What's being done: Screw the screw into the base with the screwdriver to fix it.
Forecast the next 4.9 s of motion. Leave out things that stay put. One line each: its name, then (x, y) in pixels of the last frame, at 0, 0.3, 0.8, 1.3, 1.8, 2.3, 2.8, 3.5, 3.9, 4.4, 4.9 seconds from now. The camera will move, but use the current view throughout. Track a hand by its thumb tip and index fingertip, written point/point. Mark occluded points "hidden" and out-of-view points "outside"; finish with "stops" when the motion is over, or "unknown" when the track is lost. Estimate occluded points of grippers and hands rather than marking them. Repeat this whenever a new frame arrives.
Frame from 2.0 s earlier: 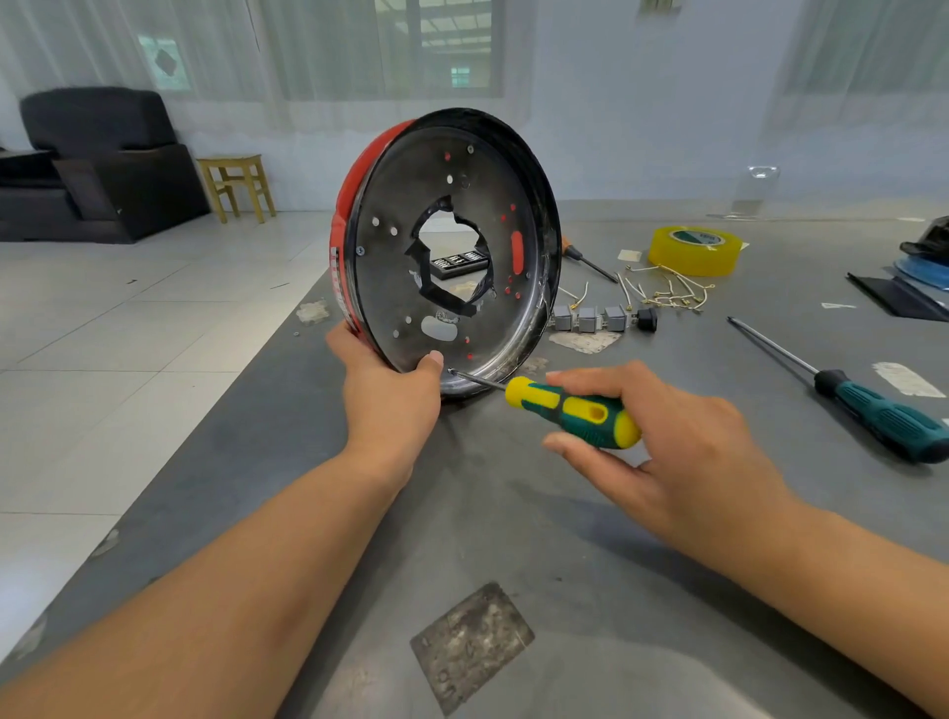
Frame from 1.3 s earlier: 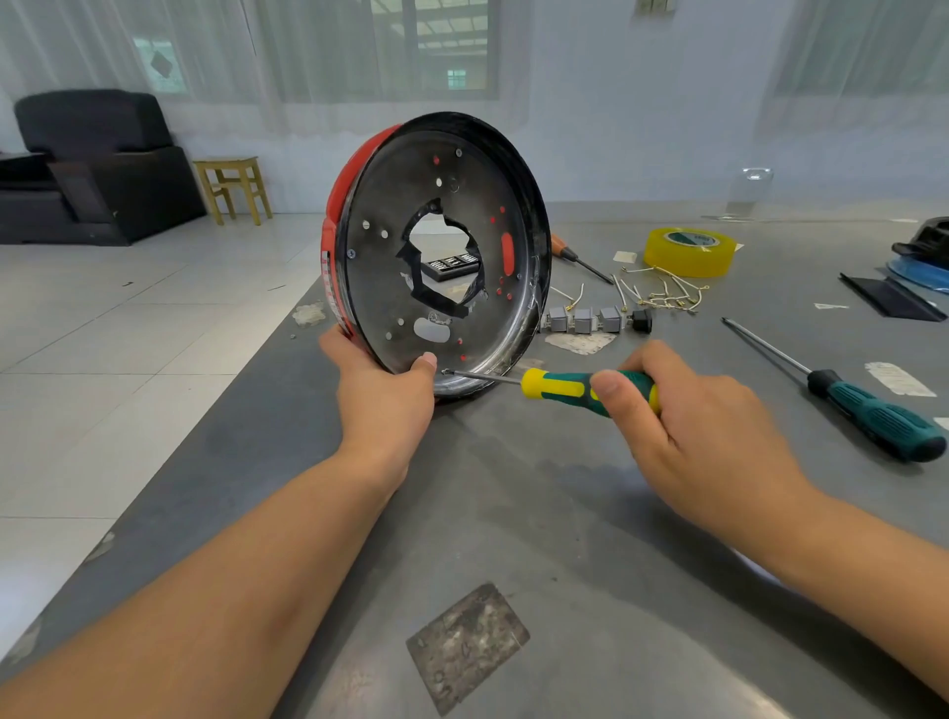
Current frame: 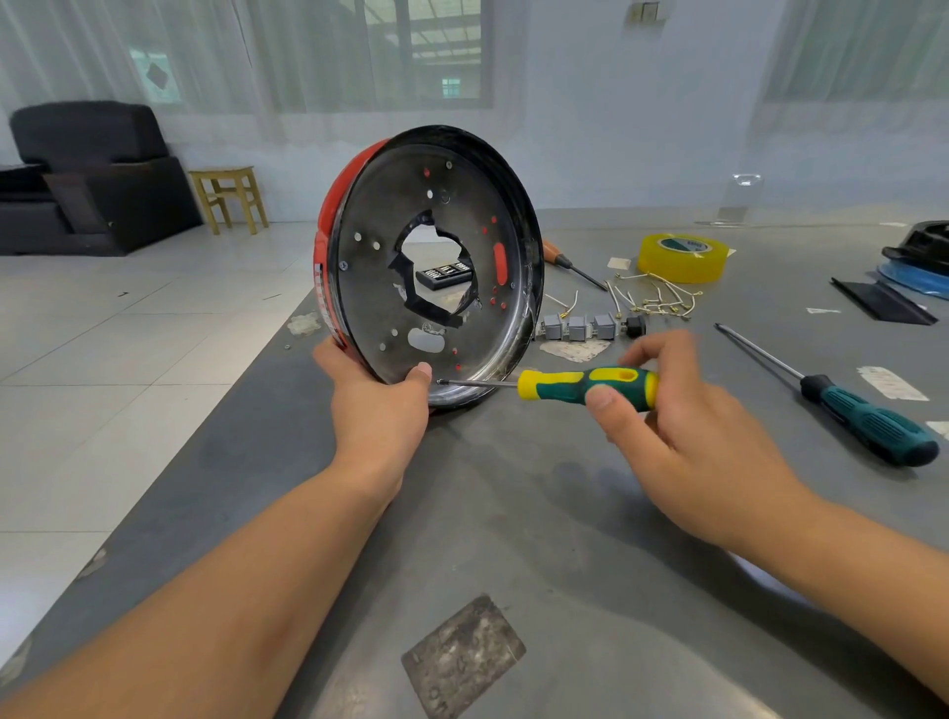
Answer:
yellow and green screwdriver: (558, 385) (560, 387) (563, 391) (564, 387) (563, 386) (559, 386) (561, 382) (562, 397) (565, 406) (570, 405) (612, 370)
right hand: (602, 393)/(622, 375) (610, 392)/(619, 388) (613, 387)/(626, 389) (606, 383)/(624, 375) (600, 382)/(623, 376) (605, 392)/(621, 370) (604, 402)/(624, 358) (604, 398)/(627, 398) (592, 420)/(612, 402) (595, 373)/(614, 422) (656, 336)/(654, 371)

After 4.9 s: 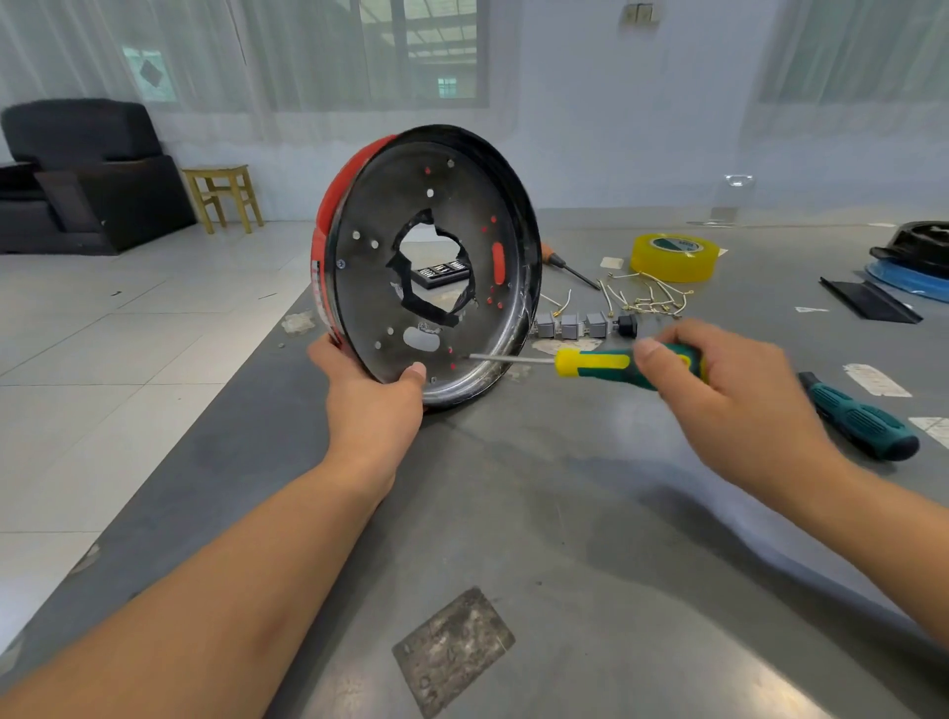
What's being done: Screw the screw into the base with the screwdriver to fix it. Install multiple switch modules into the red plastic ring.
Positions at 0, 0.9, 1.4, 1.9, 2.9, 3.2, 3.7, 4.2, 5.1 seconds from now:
round black metal base with red plastic ring: (427, 267) (436, 269) (519, 278) (543, 384) (491, 407) (502, 408) (392, 394) (377, 356) (400, 343)
yellow and green screwdriver: (593, 363) (739, 381) (749, 391) stops
gray switch module: hidden hidden hidden hidden hidden hidden (517, 322) (516, 327) (493, 365)
left hand: (419, 364)/(365, 335) (421, 364)/(366, 333) (441, 362)/(395, 298) (432, 414)/(453, 314) (367, 354)/(414, 347) (493, 419)/(483, 420) (456, 432)/(424, 444) (428, 384)/(427, 363) (438, 376)/(443, 330)
right hand: (643, 333)/(642, 368) (747, 384)/(785, 399) (693, 312)/(620, 353) (663, 363)/(616, 373) (617, 336)/(589, 368) (621, 334)/(609, 356) (567, 362)/(552, 373) (524, 321)/(520, 303) (489, 389)/(494, 349)

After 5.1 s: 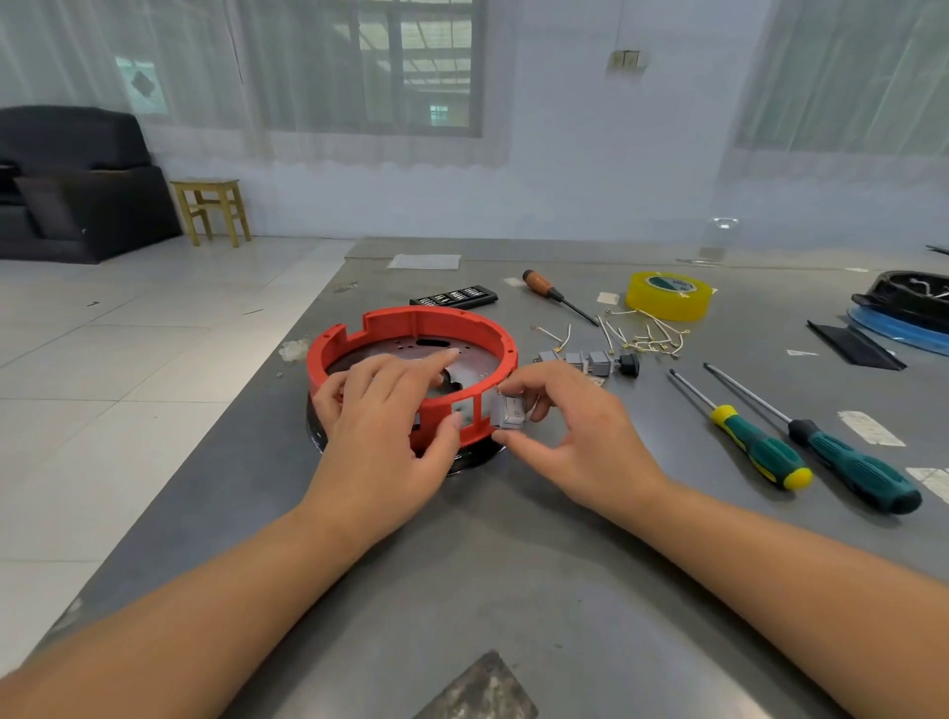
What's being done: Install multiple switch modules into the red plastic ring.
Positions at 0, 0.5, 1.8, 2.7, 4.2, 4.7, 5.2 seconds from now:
round black metal base with red plastic ring: (412, 383) (415, 387) (416, 391) (416, 391) (441, 397) (419, 392) (410, 390)
gray switch module: (509, 409) (495, 421) (470, 424) (468, 418) (458, 429) (447, 419) (444, 416)
left hand: (451, 418)/(455, 371) (492, 436)/(485, 399) (445, 416)/(442, 404) (463, 419)/(441, 407) (454, 425)/(432, 423) (448, 411)/(440, 386) (445, 405)/(448, 381)
right hand: (500, 431)/(507, 392) (492, 437)/(498, 403) (485, 429)/(481, 408) (485, 421)/(481, 406) (471, 418)/(476, 402) (543, 376)/(547, 365) (547, 372)/(545, 353)

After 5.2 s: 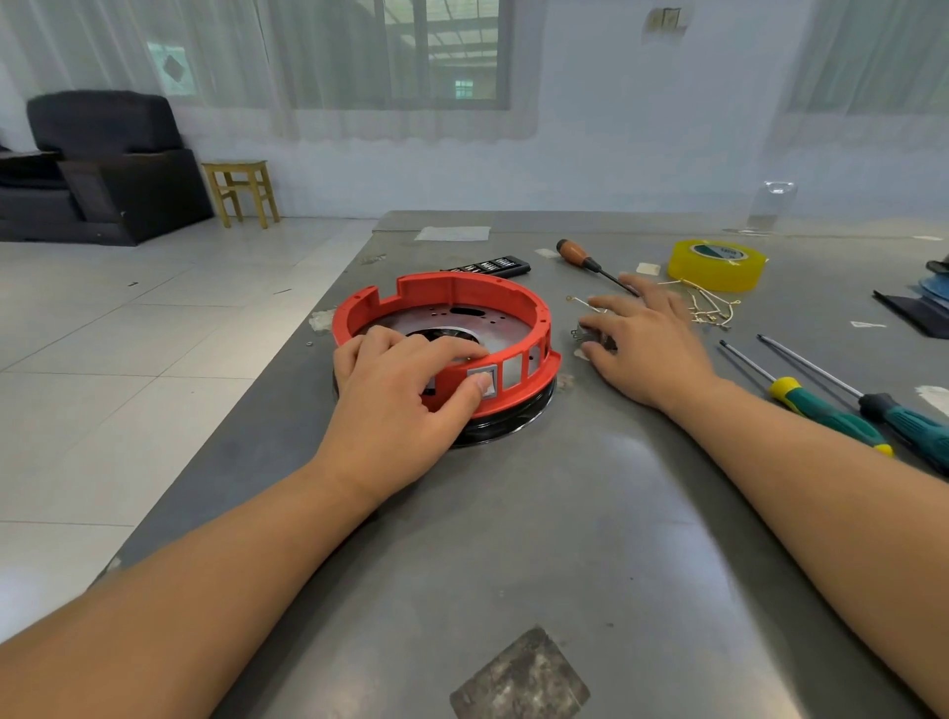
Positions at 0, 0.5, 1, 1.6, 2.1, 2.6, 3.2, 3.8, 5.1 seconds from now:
round black metal base with red plastic ring: (445, 354) (446, 354) (456, 363) (462, 364) (461, 365) (461, 364) (460, 362) (460, 363) (465, 369)
gray switch module: (482, 381) (490, 382) (504, 394) (504, 399) stops
gray switch module: (590, 340) (592, 370) (569, 407) (562, 408) (546, 397) (542, 387) (534, 391) (530, 387) (520, 397)
left hand: (482, 370)/(485, 347) (472, 363)/(486, 346) (474, 372)/(490, 360) (557, 440)/(534, 379) (539, 414)/(523, 376) (544, 408)/(508, 348) (530, 394)/(494, 370) (524, 385)/(493, 375) (513, 388)/(482, 382)
right hand: (586, 343)/(584, 323) (582, 387)/(588, 362) (551, 432)/(558, 376) (542, 435)/(555, 362) (562, 407)/(555, 370) (549, 399)/(557, 378) (541, 406)/(551, 387) (533, 390)/(540, 380) (543, 382)/(540, 349)

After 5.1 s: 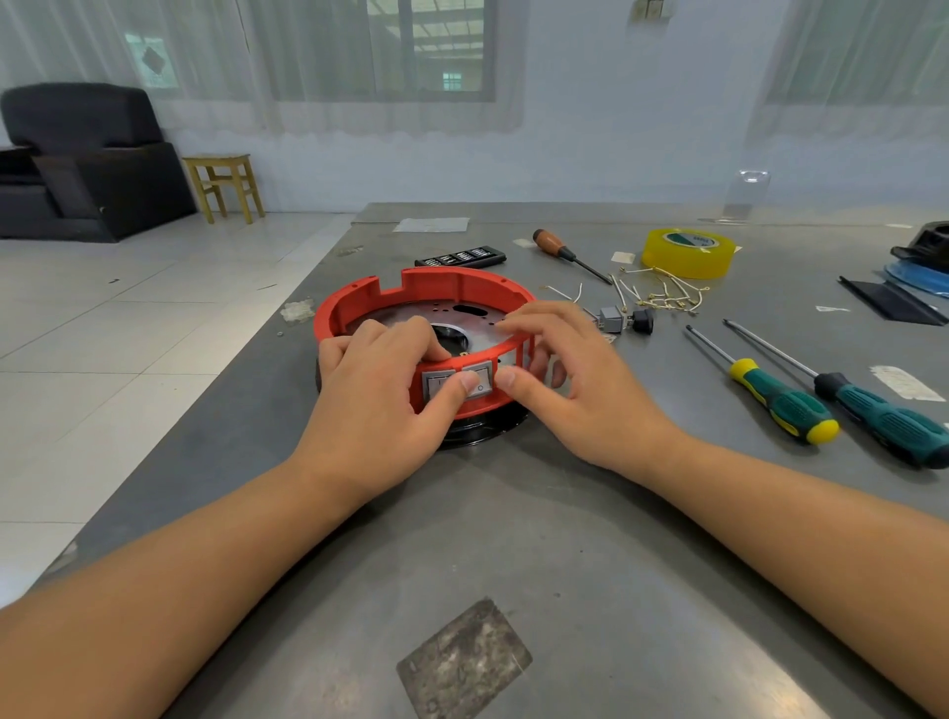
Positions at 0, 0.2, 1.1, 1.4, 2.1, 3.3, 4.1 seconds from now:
gray switch module: (476, 378) (471, 372) (457, 399) stops
gray switch module: (585, 320) (585, 320) (570, 354) (583, 362) (520, 391) (513, 364) (499, 386)
left hand: (470, 370)/(442, 366) (466, 369)/(458, 335) (426, 365)/(441, 350) (425, 364)/(442, 348) (497, 411)/(497, 361) (463, 367)/(464, 345) (479, 371)/(457, 377)
right hand: (503, 365)/(501, 333) (579, 336)/(578, 312) (577, 373)/(578, 335) (573, 377)/(572, 349) (518, 405)/(505, 360) (507, 375)/(516, 349) (480, 401)/(496, 357)

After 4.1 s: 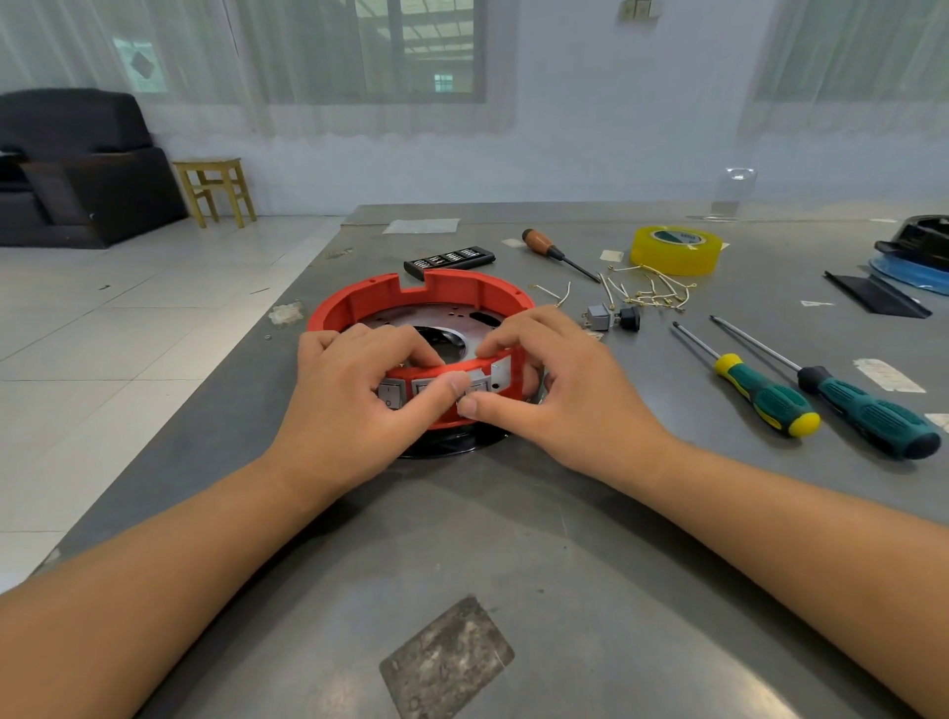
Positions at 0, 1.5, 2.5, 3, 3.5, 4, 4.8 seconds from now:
left hand: (461, 370)/(442, 377) (439, 374)/(447, 357) (458, 396)/(469, 361) (459, 403)/(472, 360) (460, 398)/(471, 353) (465, 380)/(467, 355) (464, 368)/(473, 346)
right hand: (463, 400)/(479, 356) (476, 398)/(494, 354) (500, 397)/(490, 363) (499, 401)/(486, 362) (499, 391)/(496, 361) (487, 382)/(496, 362) (616, 322)/(612, 296)

